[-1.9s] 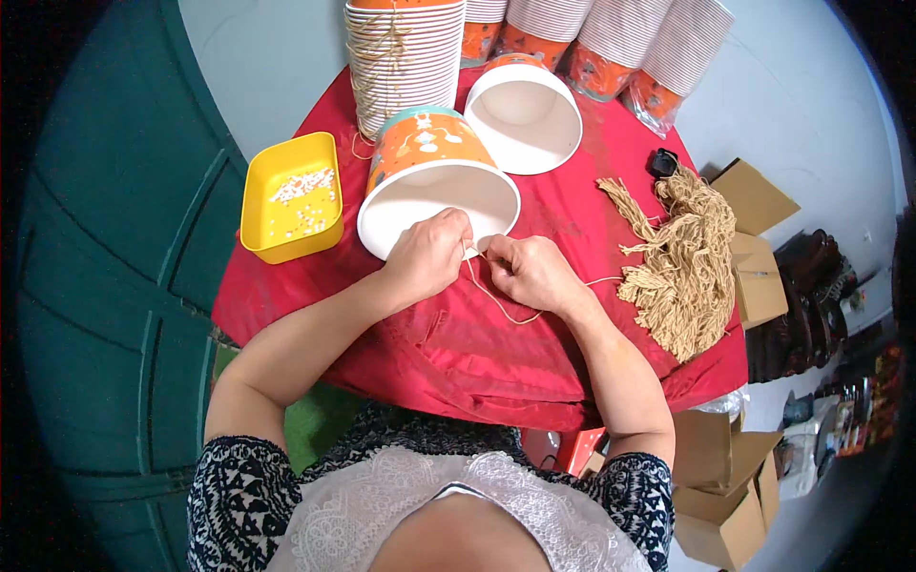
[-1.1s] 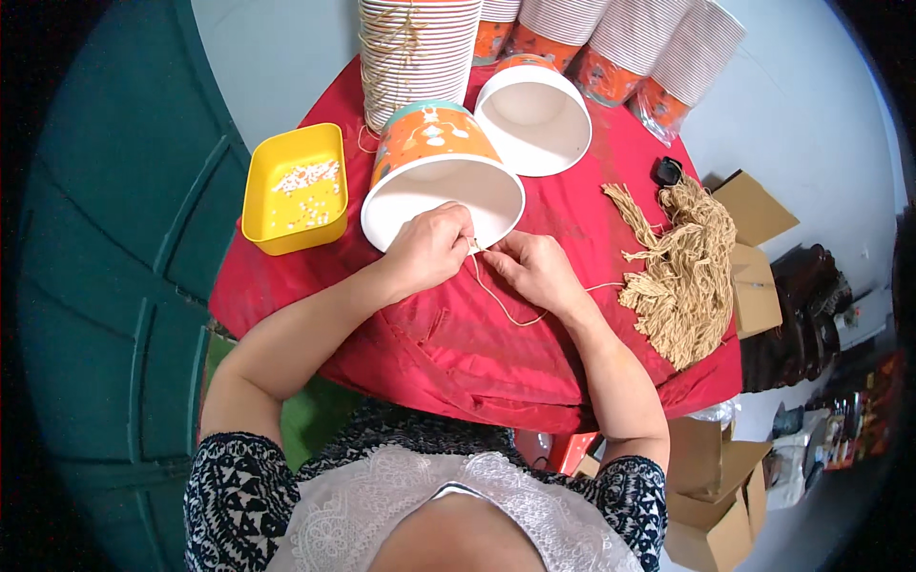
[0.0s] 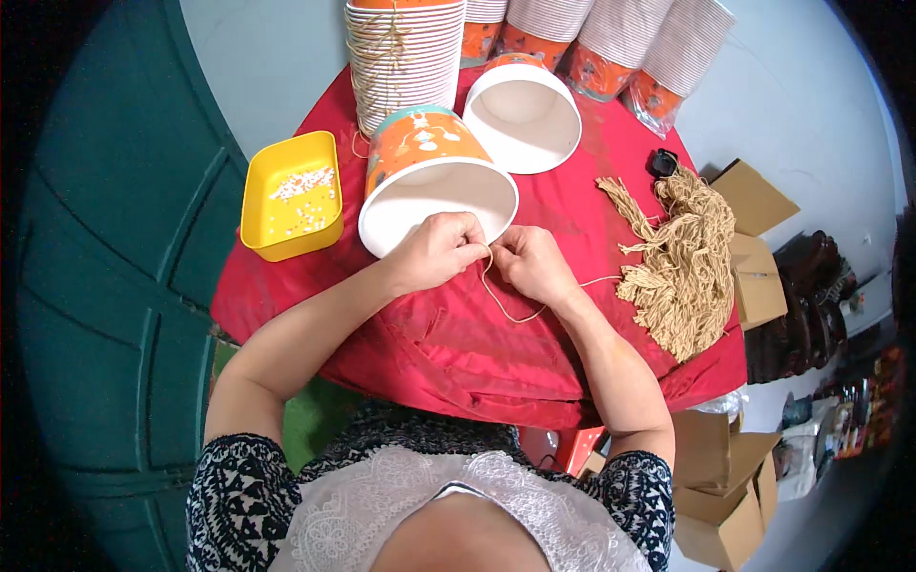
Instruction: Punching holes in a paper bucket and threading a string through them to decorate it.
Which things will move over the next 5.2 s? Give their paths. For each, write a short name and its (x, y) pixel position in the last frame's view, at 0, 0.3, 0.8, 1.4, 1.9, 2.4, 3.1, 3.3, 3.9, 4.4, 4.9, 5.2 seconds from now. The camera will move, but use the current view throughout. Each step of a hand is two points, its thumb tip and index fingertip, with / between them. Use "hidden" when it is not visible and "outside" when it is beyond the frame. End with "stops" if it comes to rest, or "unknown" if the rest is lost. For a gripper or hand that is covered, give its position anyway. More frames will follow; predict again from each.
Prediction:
orange paper bucket: (435, 179) (438, 177) (448, 175) (445, 170) (418, 174) (435, 175) (436, 176) (434, 178) (437, 175) (433, 176) (398, 193) (415, 189)
piece of tan string: (520, 320) (519, 321) (518, 322) (518, 322) (519, 323) (517, 324) (517, 321) (516, 322) (516, 320) (518, 323) (511, 307) (513, 300)
left hand: (479, 250)/(477, 252) (475, 248)/(474, 251) (473, 250)/(479, 247) (477, 249)/(477, 245) (469, 241)/(469, 238) (471, 241)/(471, 243) (472, 238)/(468, 242) (469, 239)/(468, 241) (469, 238)/(467, 243) (468, 230)/(467, 240) (468, 220)/(466, 226) (475, 213)/(473, 220)
right hand: (496, 250)/(493, 253) (497, 248)/(498, 266) (493, 249)/(497, 268) (505, 234)/(502, 250) (497, 244)/(490, 238) (488, 247)/(487, 235) (486, 245)/(492, 234) (483, 246)/(488, 236) (482, 248)/(485, 235) (485, 239)/(487, 236) (483, 233)/(483, 231) (505, 236)/(500, 231)

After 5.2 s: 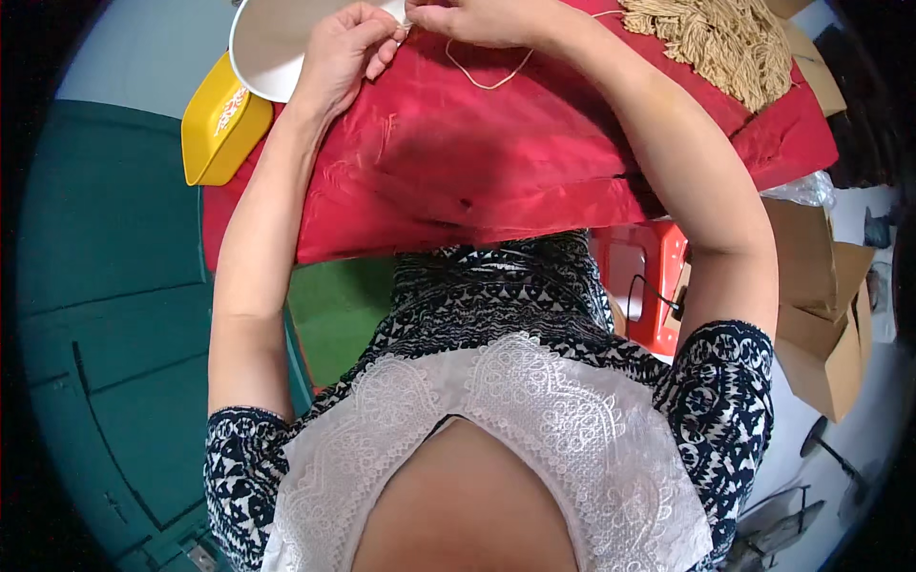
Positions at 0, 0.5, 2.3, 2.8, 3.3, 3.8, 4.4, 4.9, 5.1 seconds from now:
orange paper bucket: (291, 34) (294, 33) (303, 52) (304, 50) (303, 48) (303, 47) (314, 29) (325, 21) (323, 19)
piece of tan string: (488, 87) (497, 71) (506, 61) (506, 61) (509, 59) (511, 58) (521, 66) stops
left hand: (390, 18)/(394, 26) (395, 10)/(398, 17) (405, 7)/(409, 14) (406, 9)/(411, 14) unknown
right hand: (417, 11)/(417, 13) (681, 21)/(655, 31) (789, 101)/(761, 92) (788, 103)/(759, 94) (622, 235)/(621, 246) (497, 219)/(482, 202) (492, 206)/(480, 195) (496, 212)/(485, 199) (497, 216)/(487, 203)

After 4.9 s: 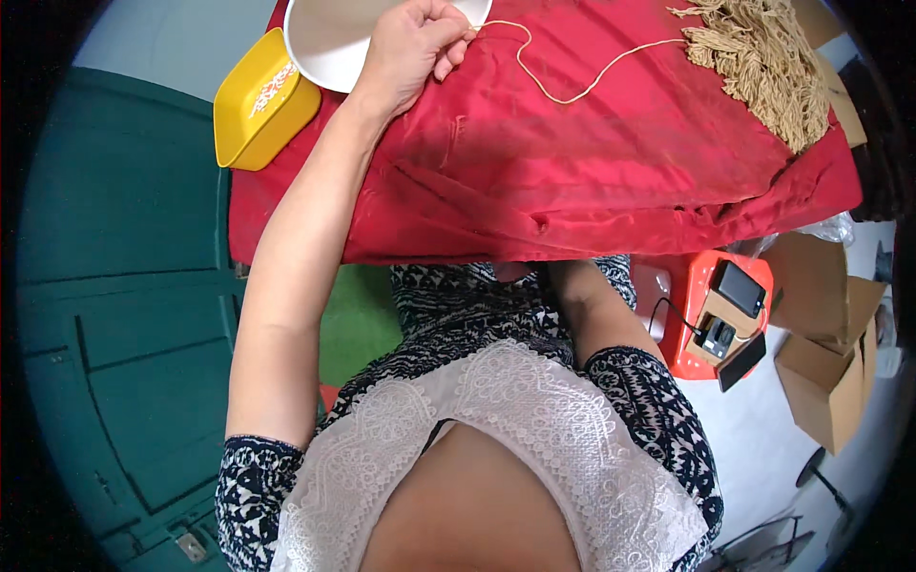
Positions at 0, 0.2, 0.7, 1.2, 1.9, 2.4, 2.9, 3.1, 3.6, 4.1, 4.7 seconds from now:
orange paper bucket: (355, 29) (353, 27) (350, 26) (336, 36) (355, 39) (363, 20) (365, 11) (372, 5) outside outside (371, 2)
left hand: (462, 21)/(461, 29) (459, 21)/(458, 27) (457, 19)/(454, 25) (445, 27)/(446, 33) (464, 23)/(465, 28) (462, 26)/(464, 30) (458, 29)/(460, 34) (465, 22)/(466, 27) stops
right hand: (522, 236)/(511, 222) (522, 240)/(512, 226) (521, 248)/(512, 235) (526, 267)/(517, 254) (533, 276)/(525, 262) (534, 266)/(526, 252) (526, 260)/(517, 242) (563, 254)/(553, 231) (577, 254)/(580, 242) (591, 262)/(596, 252) (593, 251)/(599, 243)

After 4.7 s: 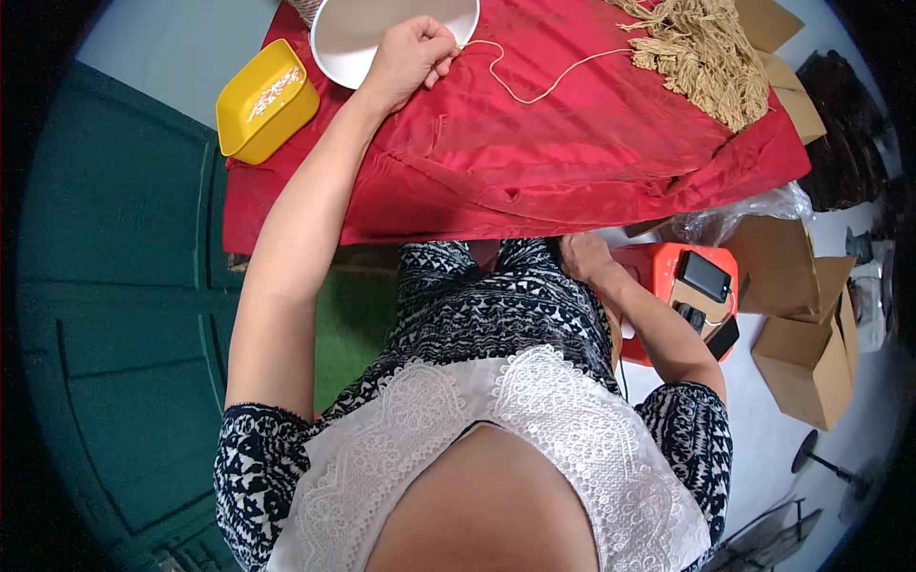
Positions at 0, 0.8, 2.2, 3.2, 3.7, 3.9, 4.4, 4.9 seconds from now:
orange paper bucket: (379, 21) (383, 17) (359, 34) (360, 31) stops
piece of tan string: (527, 102) (524, 111) (524, 131) stops
left hand: (452, 41)/(452, 44) (445, 51)/(445, 55) (428, 67)/(427, 72) (425, 66)/(426, 68) (425, 65)/(426, 69) (425, 64)/(426, 70) (418, 62)/(427, 66) (427, 78)/(425, 78)
right hand: (563, 255)/(568, 249) (513, 285)/(509, 282) (453, 62)/(446, 59) (442, 67)/(443, 63) stops

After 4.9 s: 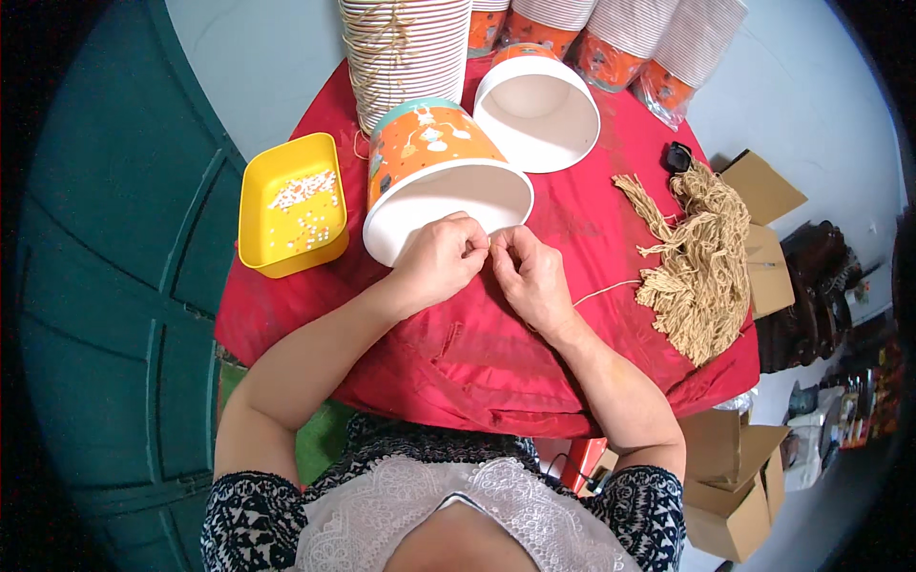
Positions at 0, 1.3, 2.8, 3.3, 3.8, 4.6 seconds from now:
piece of tan string: (535, 332) (572, 304) (533, 326) stops

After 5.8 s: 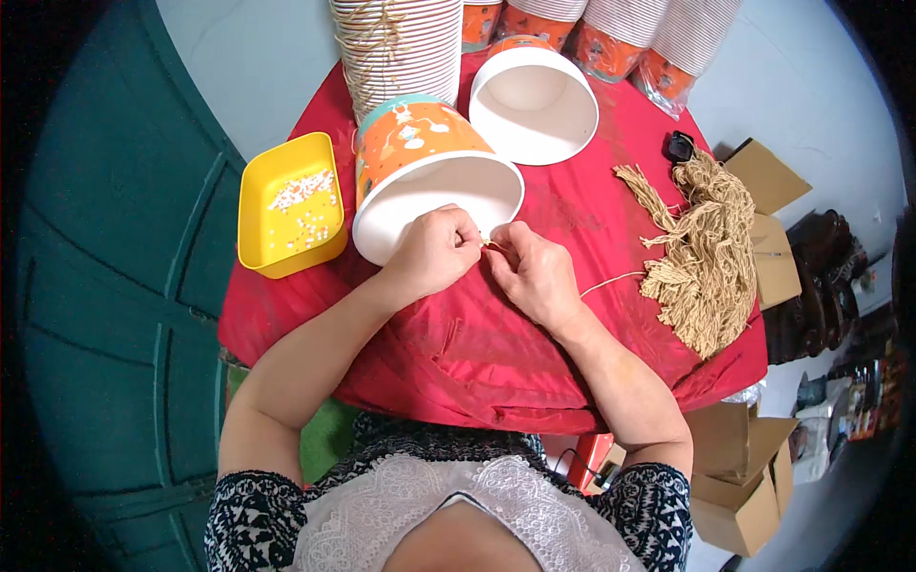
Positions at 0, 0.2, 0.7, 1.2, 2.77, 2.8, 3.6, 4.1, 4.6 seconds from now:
piece of tan string: (544, 326) (540, 323) (540, 323) (576, 298) (539, 320) (540, 321) (538, 321) (521, 311) (522, 311)
left hand: (470, 245)/(469, 246) (469, 237)/(470, 241) (477, 243)/(478, 239) (475, 240)/(475, 238) (485, 244)/(483, 238) (485, 244)/(482, 238) (480, 238)/(476, 241) (478, 234)/(475, 236) (468, 223)/(470, 227)
right hand: (495, 253)/(502, 241) (496, 248)/(499, 240) (498, 246)/(499, 240) (490, 247)/(495, 236) (499, 236)/(494, 237) (500, 236)/(496, 236) (509, 244)/(506, 229) (479, 242)/(484, 234) (488, 235)/(494, 229)

